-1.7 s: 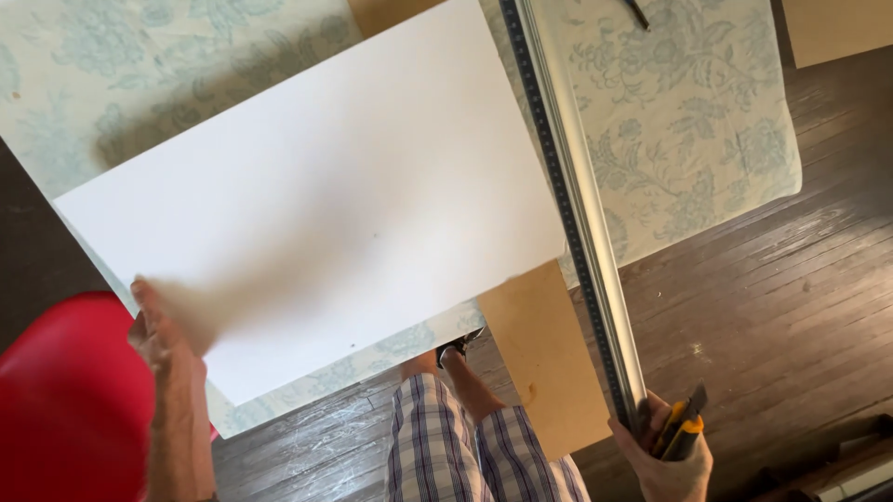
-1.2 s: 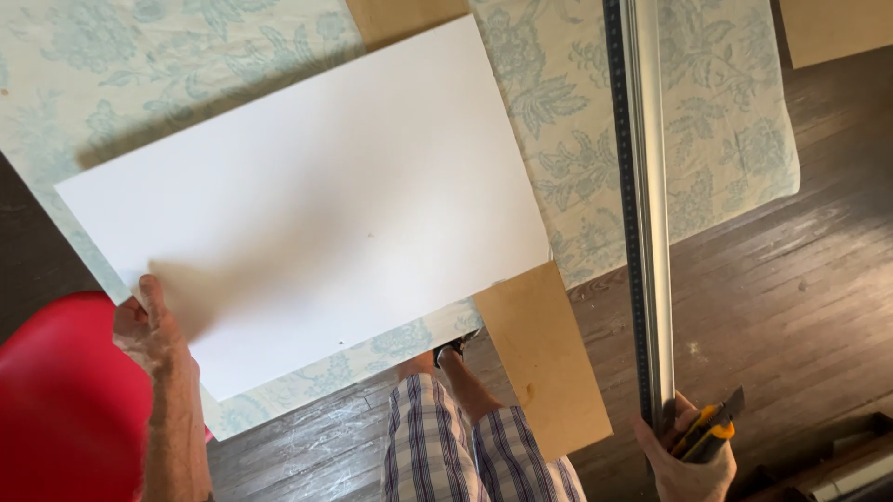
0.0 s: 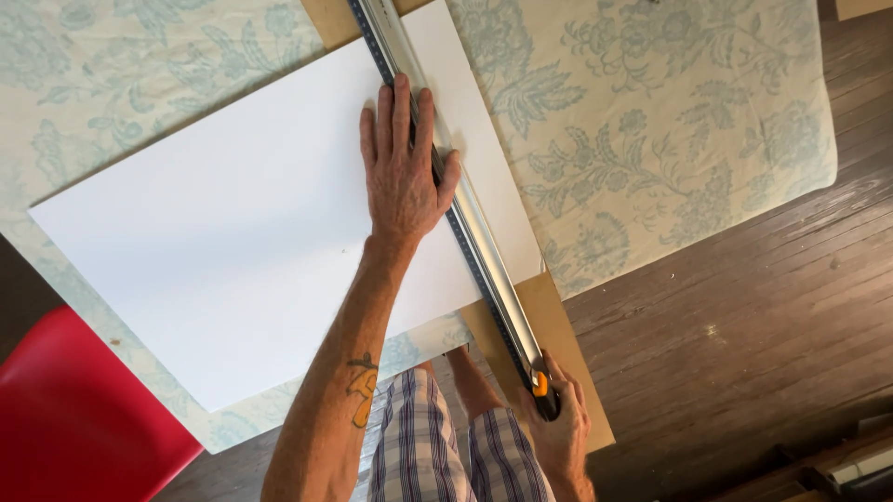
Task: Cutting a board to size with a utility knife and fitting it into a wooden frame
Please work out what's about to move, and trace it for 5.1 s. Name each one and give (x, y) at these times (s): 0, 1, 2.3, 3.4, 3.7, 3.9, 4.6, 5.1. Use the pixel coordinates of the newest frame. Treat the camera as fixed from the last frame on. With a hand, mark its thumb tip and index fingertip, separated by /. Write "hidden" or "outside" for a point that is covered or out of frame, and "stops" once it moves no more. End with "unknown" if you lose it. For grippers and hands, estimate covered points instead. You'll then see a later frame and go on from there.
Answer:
yellow and black utility knife: (541, 390) (543, 393) (561, 375) (547, 341) (545, 343) (544, 343) (470, 121) (551, 353)
left hand: (459, 150)/(428, 94) (448, 143)/(421, 90) (447, 143)/(419, 90) (449, 144)/(420, 89) (448, 142)/(419, 90) (444, 141)/(420, 91) (456, 144)/(420, 86) (442, 133)/(419, 88)
right hand: (520, 395)/(537, 386) (519, 391)/(538, 389) (529, 379)/(552, 354) (542, 350)/(545, 319) (540, 353)/(544, 319) (539, 353)/(542, 320) (463, 134)/(471, 104) (507, 359)/(549, 335)

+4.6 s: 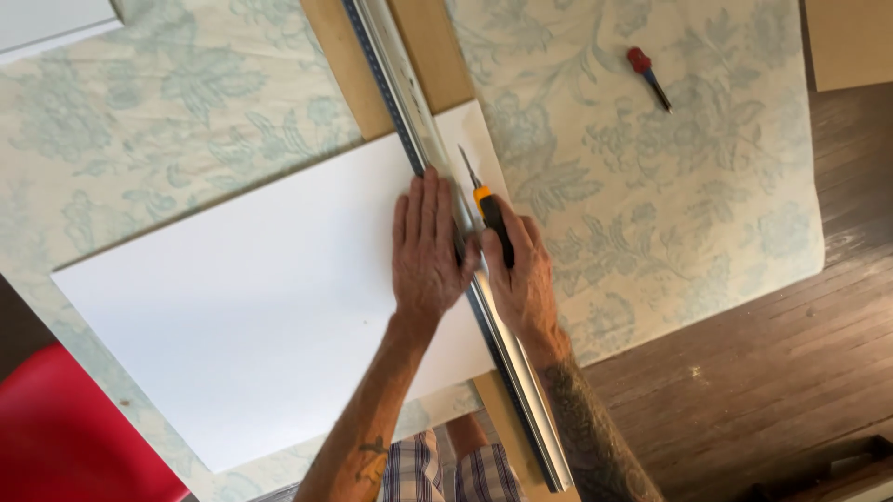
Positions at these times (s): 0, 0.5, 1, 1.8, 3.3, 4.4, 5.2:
yellow and black utility knife: (491, 219) (551, 423) (548, 426) (543, 417) stops
left hand: (475, 235)/(445, 182) (464, 227)/(444, 183) (465, 228)/(442, 184) (476, 307)/(444, 187) stops
right hand: (485, 233)/(492, 201) (509, 426)/(549, 404) (514, 429)/(545, 410) (509, 426)/(541, 404) stops

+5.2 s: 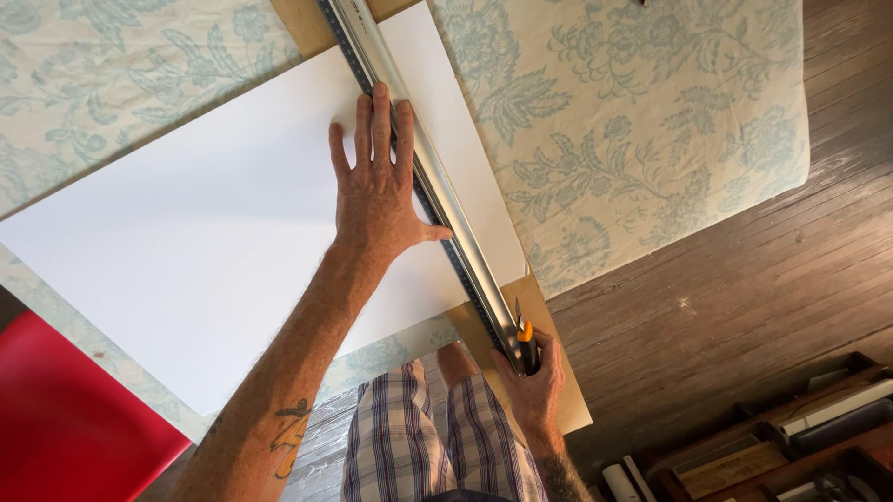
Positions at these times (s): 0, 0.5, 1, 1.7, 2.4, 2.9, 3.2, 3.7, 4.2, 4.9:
yellow and black utility knife: (526, 344) (526, 345) (531, 342) (529, 342) (496, 219) (436, 107) (434, 108) (433, 107) (432, 106) (536, 281)
right hand: (494, 353)/(525, 333) (494, 355)/(524, 334) (527, 355)/(532, 325) (524, 355)/(532, 326) (486, 235)/(496, 196) (428, 124)/(439, 83) (426, 125)/(437, 84) (424, 123)/(434, 80) (424, 122)/(433, 79) (530, 295)/(536, 264)

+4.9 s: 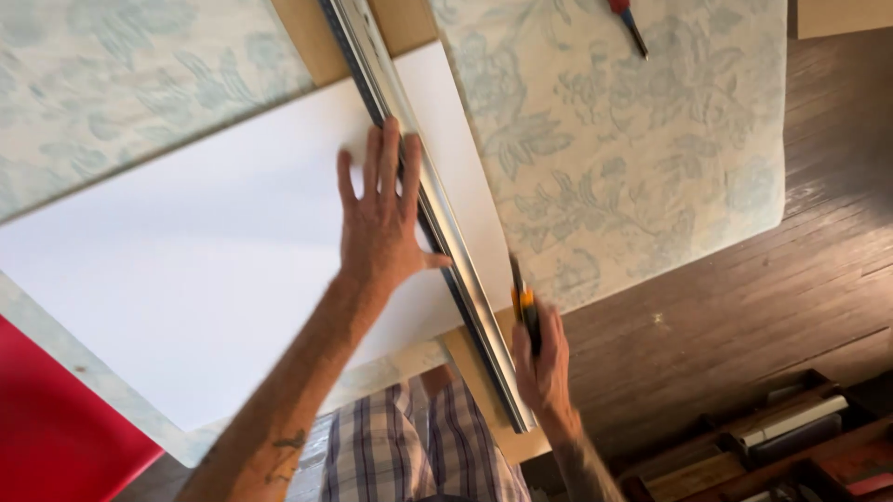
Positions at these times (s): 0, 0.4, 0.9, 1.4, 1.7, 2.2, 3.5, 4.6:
long metal ruler: (413, 165) (413, 165) (413, 165) (413, 165) (413, 170) (414, 174) (421, 181) (421, 181)
yellow and black utility knife: (527, 315) (519, 366) (527, 365) (506, 276) (521, 344) (514, 339) (422, 130) (450, 204)
left hand: (448, 270)/(415, 137) (445, 265)/(408, 140) (445, 265)/(406, 138) (444, 272)/(414, 143) (447, 266)/(408, 142) (446, 265)/(409, 164) (464, 283)/(424, 164) (460, 280)/(420, 163)
right hand: (522, 328)/(528, 298) (516, 378)/(519, 342) (521, 378)/(527, 348) (476, 295)/(506, 261) (483, 361)/(515, 336) (480, 357)/(510, 331) (425, 165)/(420, 100) (457, 233)/(448, 175)

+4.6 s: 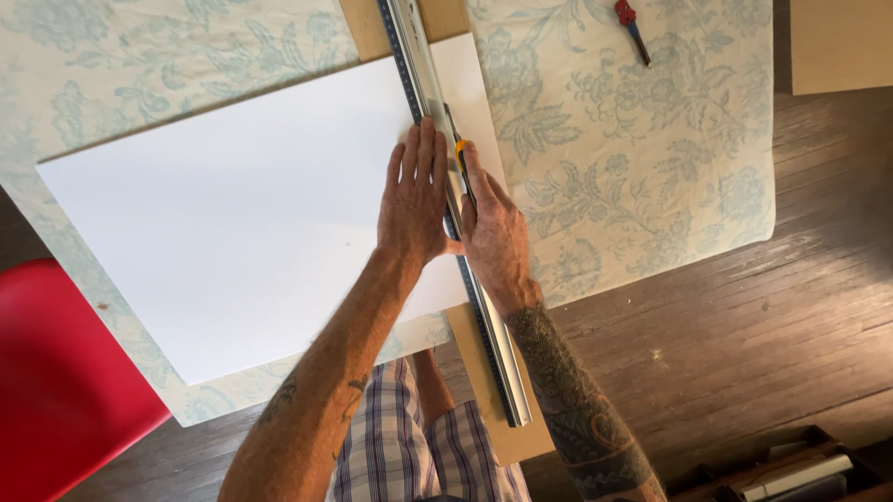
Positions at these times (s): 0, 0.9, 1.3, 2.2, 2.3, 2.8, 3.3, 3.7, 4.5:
yellow and black utility knife: (465, 170) (506, 321) (519, 366) (446, 98) (445, 96) (455, 130) (474, 201) (502, 295) (523, 218)
right hand: (468, 199)/(465, 142) (504, 341)/(510, 298) (516, 381)/(526, 340) (452, 126)/(442, 64) (451, 130)/(442, 68) (462, 159)/(452, 99) (477, 228)/(475, 172) (502, 317)/(504, 272) (513, 236)/(526, 199)

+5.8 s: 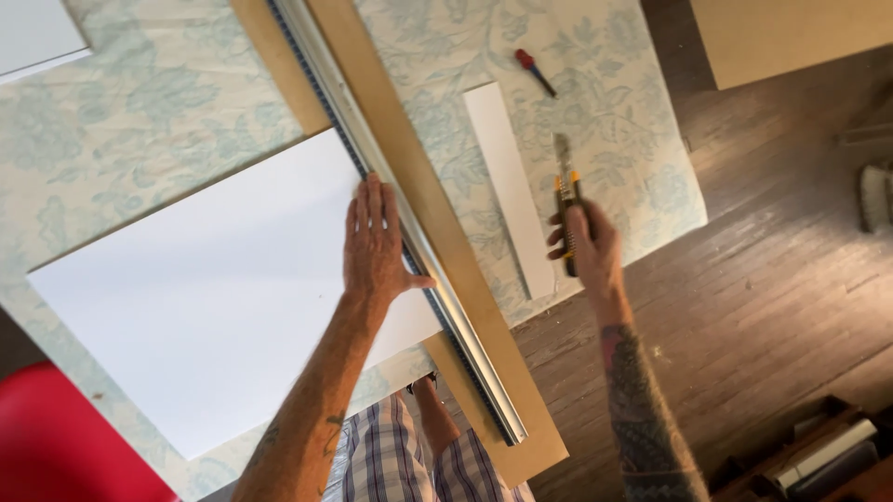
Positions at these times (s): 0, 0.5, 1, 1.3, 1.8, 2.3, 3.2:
white foam board: (251, 286) (251, 286) (251, 286) (251, 286) (269, 292) (274, 290) (238, 276)
long metal ruler: (384, 195) (384, 195) (384, 195) (384, 195) (410, 205) (480, 202) (486, 228)
yellow and black utility knife: (569, 216) (550, 245) (577, 195) (573, 208) (573, 208) (573, 208) hidden
left hand: (432, 289)/(389, 189) (433, 290)/(388, 190) (433, 292)/(387, 190) (349, 257)/(291, 219) (190, 371)/(129, 390) (190, 367)/(132, 384) outside
right hand: (576, 210)/(569, 197) (547, 277)/(551, 219) (557, 206)/(595, 177) (473, 377)/(506, 332) (494, 392)/(512, 364) (538, 391)/(558, 356) outside

